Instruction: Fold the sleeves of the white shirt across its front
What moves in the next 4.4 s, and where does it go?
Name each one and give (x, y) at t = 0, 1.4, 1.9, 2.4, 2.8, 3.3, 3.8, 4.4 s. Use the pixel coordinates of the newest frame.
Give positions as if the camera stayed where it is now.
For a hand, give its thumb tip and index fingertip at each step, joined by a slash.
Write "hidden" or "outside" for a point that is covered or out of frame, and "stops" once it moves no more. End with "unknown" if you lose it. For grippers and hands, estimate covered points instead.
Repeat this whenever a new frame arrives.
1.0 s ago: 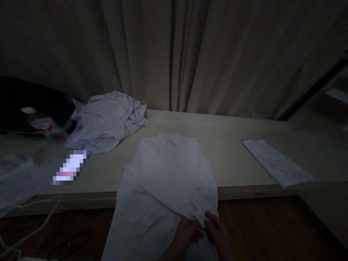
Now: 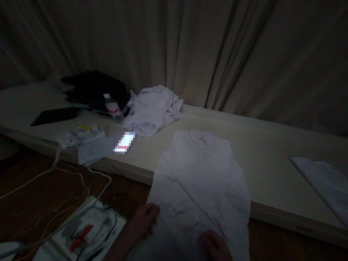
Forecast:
left hand: (159, 206)/(160, 214) (171, 211)/(170, 213) (173, 209)/(173, 210) (172, 205)/(173, 209) (171, 203)/(172, 207) (171, 204)/(171, 210) (175, 205)/(172, 209) (175, 210)/(171, 218)
right hand: (195, 234)/(194, 240) (177, 214)/(177, 223) (178, 203)/(176, 204) (179, 202)/(176, 201) (180, 200)/(179, 201) (180, 201)/(179, 202) (181, 210)/(179, 209) (181, 218)/(177, 216)

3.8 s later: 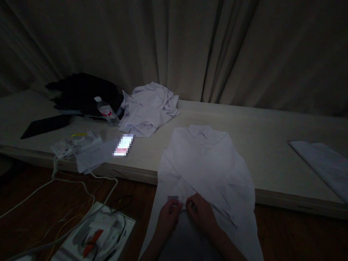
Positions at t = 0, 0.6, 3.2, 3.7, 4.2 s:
left hand: (183, 202)/(180, 206) (183, 206)/(180, 214) (181, 207)/(177, 214) (181, 206)/(179, 213) (180, 204)/(178, 208)
right hand: (189, 206)/(187, 205) (190, 213)/(185, 212) (186, 212)/(183, 211) outside/(191, 260) outside

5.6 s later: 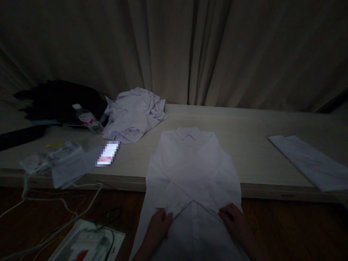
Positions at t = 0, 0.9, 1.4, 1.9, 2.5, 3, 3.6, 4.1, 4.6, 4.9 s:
left hand: (171, 212)/(166, 221) (149, 205)/(149, 207) (155, 199)/(156, 203) (158, 201)/(159, 207) (159, 198)/(158, 208) (159, 197)/(158, 208) (161, 198)/(160, 210) (162, 198)/(163, 207) (162, 199)/(163, 205) (161, 199)/(163, 204)
right hand: (220, 213)/(220, 215) (234, 203)/(233, 203) (235, 202)/(235, 199) (169, 223)/(168, 219) (175, 218)/(174, 220) (172, 222)/(170, 214) (169, 218)/(168, 212) (169, 209)/(170, 211) (169, 207)/(170, 204) (166, 209)/(168, 204)

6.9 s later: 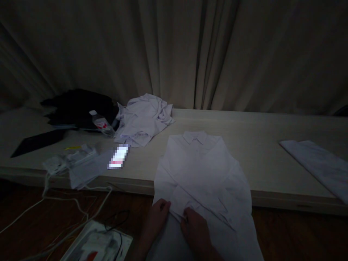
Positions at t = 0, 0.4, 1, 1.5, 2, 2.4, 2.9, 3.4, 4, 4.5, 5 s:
left hand: (170, 201)/(169, 209) (169, 203)/(168, 210) (169, 205)/(166, 212) (172, 205)/(167, 213) (170, 203)/(167, 211) (171, 204)/(169, 208) (170, 206)/(171, 213) (179, 222)/(174, 217) (180, 218)/(176, 216) (180, 215)/(177, 214) (177, 211)/(175, 223)
right hand: (187, 220)/(184, 219) (189, 224)/(183, 218) (176, 220)/(179, 218) (182, 221)/(182, 214) (184, 224)/(184, 226) (182, 230)/(181, 232) (192, 210)/(189, 222) (189, 213)/(189, 217) (189, 209)/(192, 218) (191, 207)/(193, 216) (186, 209)/(186, 218)

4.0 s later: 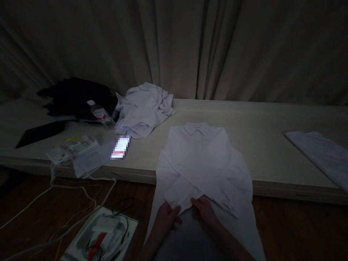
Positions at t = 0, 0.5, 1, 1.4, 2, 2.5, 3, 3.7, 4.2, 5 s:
left hand: (182, 205)/(178, 203) (182, 203)/(179, 201) (178, 199)/(177, 209) (177, 197)/(175, 207) (181, 201)/(179, 204) (180, 203)/(179, 204) (180, 202)/(178, 204) (167, 194)/(164, 191) (183, 206)/(183, 202) (177, 190)/(172, 186)
right hand: (191, 197)/(193, 205) (192, 195)/(195, 204) (187, 197)/(187, 205) (188, 197)/(188, 206) (187, 198)/(187, 206) (188, 198)/(187, 205) (189, 199)/(188, 202) (201, 207)/(199, 211) (196, 204)/(192, 204) (190, 198)/(194, 205)

